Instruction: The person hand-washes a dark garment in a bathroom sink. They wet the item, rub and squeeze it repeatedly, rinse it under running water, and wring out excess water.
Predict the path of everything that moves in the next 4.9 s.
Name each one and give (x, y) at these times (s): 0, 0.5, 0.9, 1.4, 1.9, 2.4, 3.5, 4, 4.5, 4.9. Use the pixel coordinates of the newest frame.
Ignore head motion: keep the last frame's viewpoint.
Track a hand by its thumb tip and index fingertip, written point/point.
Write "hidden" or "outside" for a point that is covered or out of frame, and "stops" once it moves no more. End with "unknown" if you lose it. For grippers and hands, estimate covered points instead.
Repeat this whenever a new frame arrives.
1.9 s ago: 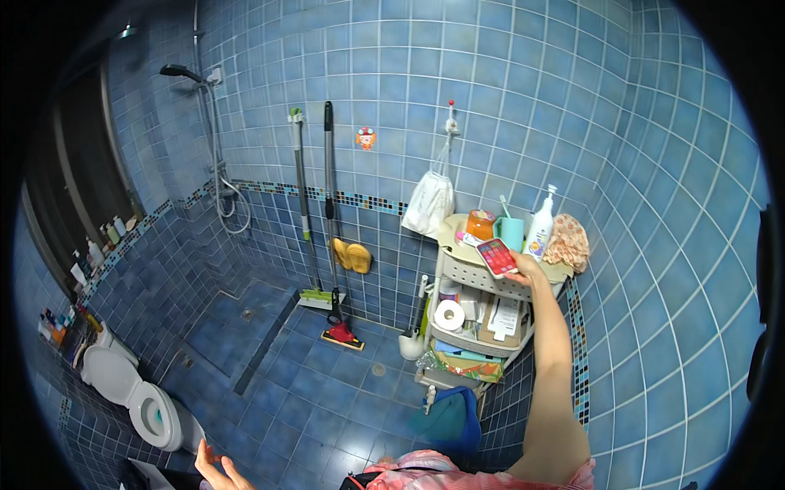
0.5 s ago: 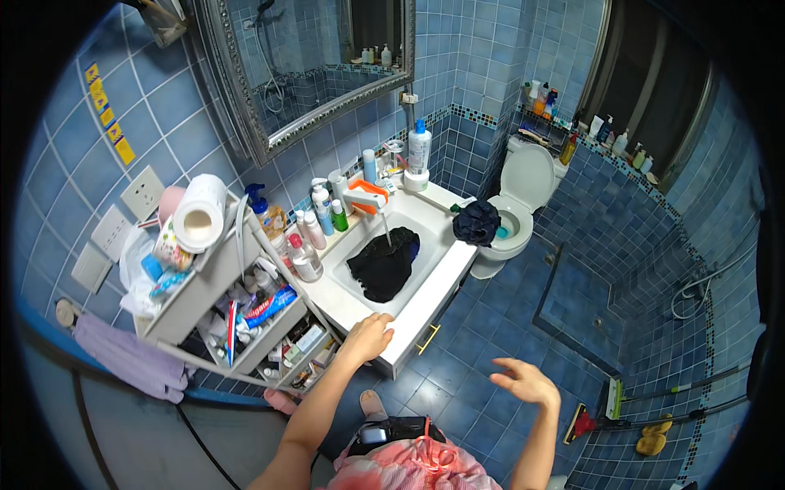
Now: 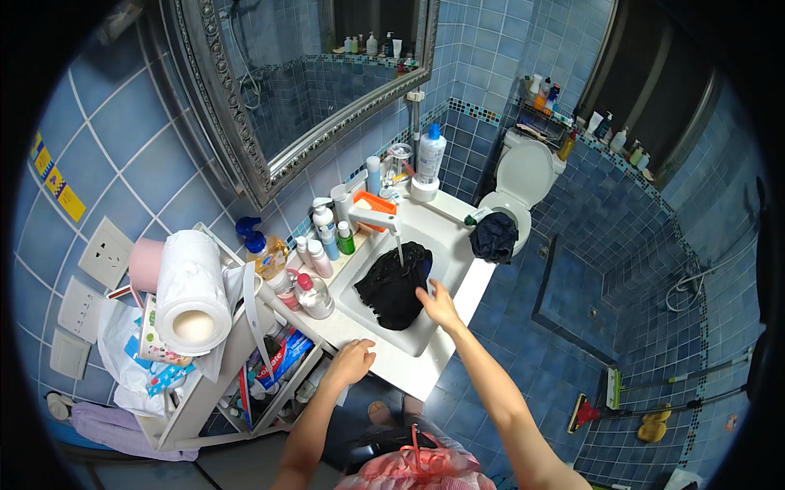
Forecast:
dark garment with white stripes: (394, 287) (389, 291) (400, 288) (403, 298) (401, 300) (402, 273) (391, 303) (391, 308) (394, 304) (404, 282)
left hand: (374, 354)/(373, 345) (351, 378)/(352, 368) (373, 285)/(369, 262) (383, 210)/(367, 192) (392, 301)/(391, 269) (396, 266)/(383, 245) (391, 287)/(375, 267) (379, 275)/(365, 280) (388, 287)/(365, 270) (394, 280)/(385, 262)
right hand: (417, 289)/(431, 279) (394, 273)/(432, 268) (421, 278)/(430, 280) (424, 304)/(437, 290) (426, 309)/(423, 289) (414, 272)/(429, 240) (392, 284)/(401, 267) (391, 278)/(401, 275) (413, 284)/(418, 276) (436, 265)/(441, 258)

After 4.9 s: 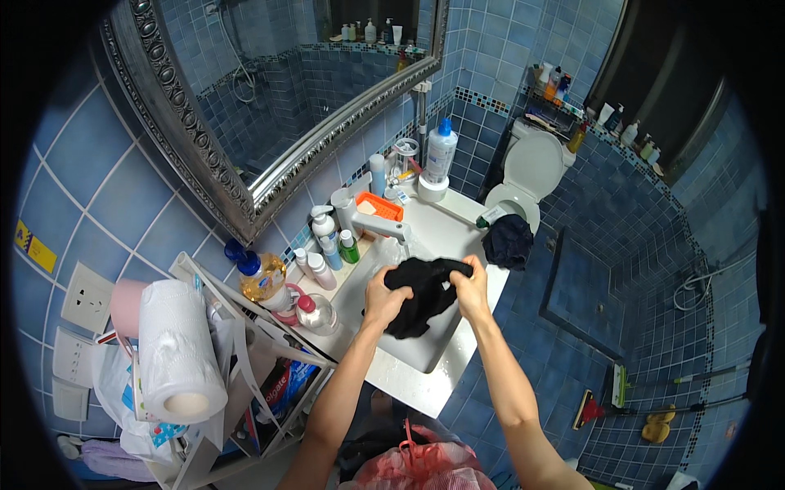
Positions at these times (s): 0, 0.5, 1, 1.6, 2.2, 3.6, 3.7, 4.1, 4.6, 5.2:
dark garment with white stripes: (420, 293) (432, 265) (409, 308) (409, 306) (407, 305) (417, 294) (409, 301) stops
left hand: (409, 291)/(399, 270) (417, 253)/(399, 233) (392, 284)/(369, 273) (393, 277)/(380, 279) (398, 282)/(387, 276) (411, 276)/(399, 269) (425, 294)/(411, 283) (417, 304)/(401, 275) (412, 294)/(393, 286) (405, 293)/(381, 278)
right hand: (454, 275)/(460, 268) (472, 232)/(482, 225) (427, 285)/(441, 278) (411, 280)/(423, 279) (418, 286)/(427, 278) (443, 272)/(439, 269) (437, 277)/(440, 279) (414, 296)/(429, 277) (415, 276)/(422, 271) (424, 288)/(427, 272)

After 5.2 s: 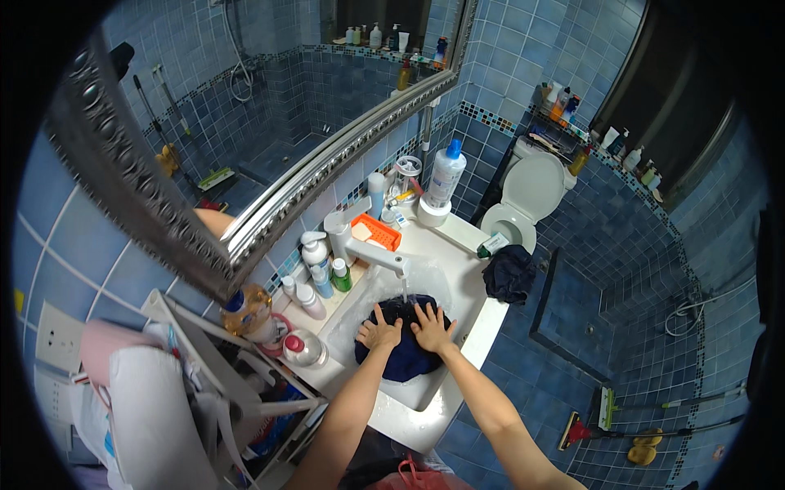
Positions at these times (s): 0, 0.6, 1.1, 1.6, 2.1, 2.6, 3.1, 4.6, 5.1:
dark garment with white stripes: (404, 339) (408, 340) (408, 340) (408, 340) (409, 337) (431, 326) (443, 313) (436, 311) (419, 336)
white faucet lever: (362, 247) (362, 247) (365, 248) (366, 244) (369, 215) stops
left hand: (398, 321)/(373, 303) (414, 274)/(412, 271) (387, 264)/(378, 250) (392, 237)/(380, 207) (386, 326)/(390, 303) (424, 317)/(411, 277) (423, 299)/(417, 259) (449, 306)/(443, 303) (404, 303)/(393, 311)
right hand: (419, 318)/(422, 300) (445, 289)/(438, 306) (413, 273)/(403, 273) (433, 292)/(452, 298) (435, 321)/(435, 320) (459, 300)/(448, 271) (470, 284)/(472, 236) (451, 322)/(413, 322) (454, 328)/(431, 323)

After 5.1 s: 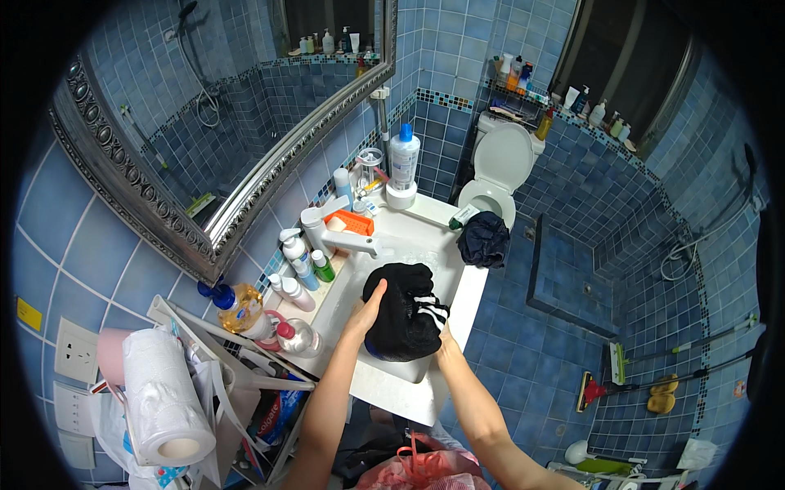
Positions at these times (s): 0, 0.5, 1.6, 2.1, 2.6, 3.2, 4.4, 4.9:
dark garment with white stripes: (404, 311) (405, 308) (404, 318) (391, 317) (407, 324) (414, 318) (424, 312) (415, 316)
left hand: (383, 282)/(378, 295) (388, 294)/(401, 298) (391, 306)/(401, 313) (372, 297)/(381, 304) (416, 287)/(408, 288) (379, 279)/(394, 291) (376, 277)/(402, 285) (387, 288)/(391, 286)
right hand: (438, 300)/(415, 299) (438, 275)/(418, 284) (430, 282)/(413, 292) (419, 304)/(404, 308) (428, 317)/(413, 310) (438, 310)/(419, 302) (450, 298)/(431, 289) (431, 302)/(427, 303)

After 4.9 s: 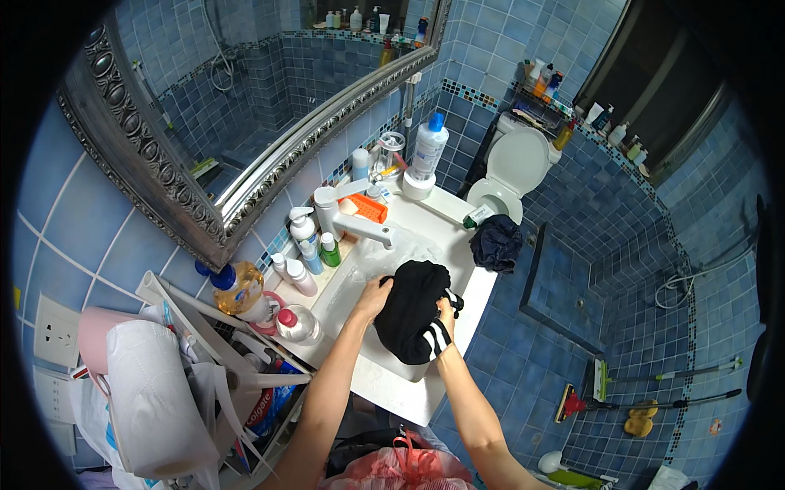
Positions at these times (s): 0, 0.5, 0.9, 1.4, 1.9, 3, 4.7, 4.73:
dark garment with white stripes: (415, 311) (412, 312) (415, 306) (415, 313) (413, 306) (427, 302) (389, 305) (389, 305)
left hand: (391, 280)/(394, 278) (383, 291)/(380, 284) (385, 285)/(380, 287) (397, 296)/(396, 290) (402, 303)/(398, 288) (381, 288)/(373, 272) (390, 316)/(361, 295) (387, 316)/(368, 298)
right hand: (435, 300)/(430, 300) (433, 303)/(438, 300) (438, 301)/(443, 290) (447, 299)/(442, 298) (447, 298)/(426, 297) (462, 285)/(452, 279) (407, 277)/(402, 281) (408, 278)/(400, 284)

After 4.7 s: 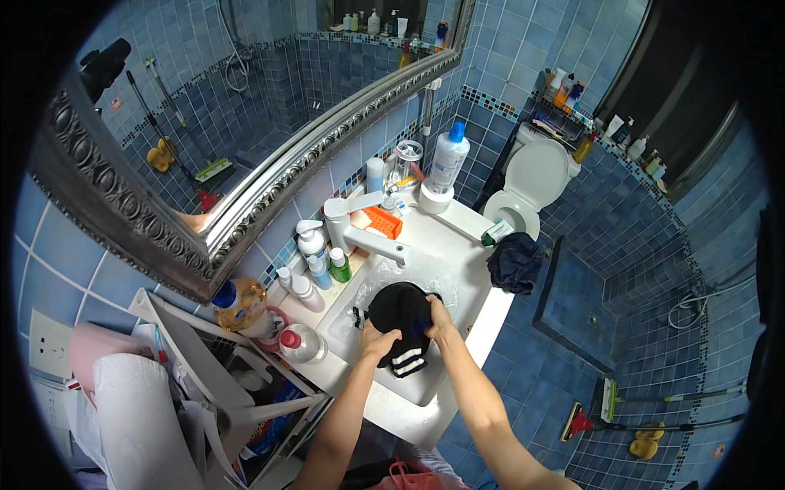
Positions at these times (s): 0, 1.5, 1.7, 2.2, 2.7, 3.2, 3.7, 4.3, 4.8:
dark garment with white stripes: (401, 323) (415, 343) (413, 341) (414, 341) (415, 344) (416, 338) (418, 330) (429, 317) (442, 287)
left hand: (399, 335)/(379, 314) (395, 298)/(381, 294) (388, 297)/(372, 290) (387, 293)/(371, 284) (389, 295)/(380, 291) (418, 339)/(408, 299) (411, 327)/(405, 314) (444, 368)/(434, 351) (463, 287)/(456, 260)
right hand: (422, 296)/(414, 301) (433, 350)/(441, 334) (428, 349)/(435, 333) (429, 348)/(437, 331) (431, 346)/(439, 331) (447, 325)/(453, 314) (435, 293)/(462, 266) (453, 331)/(455, 327) (466, 304)/(463, 291)

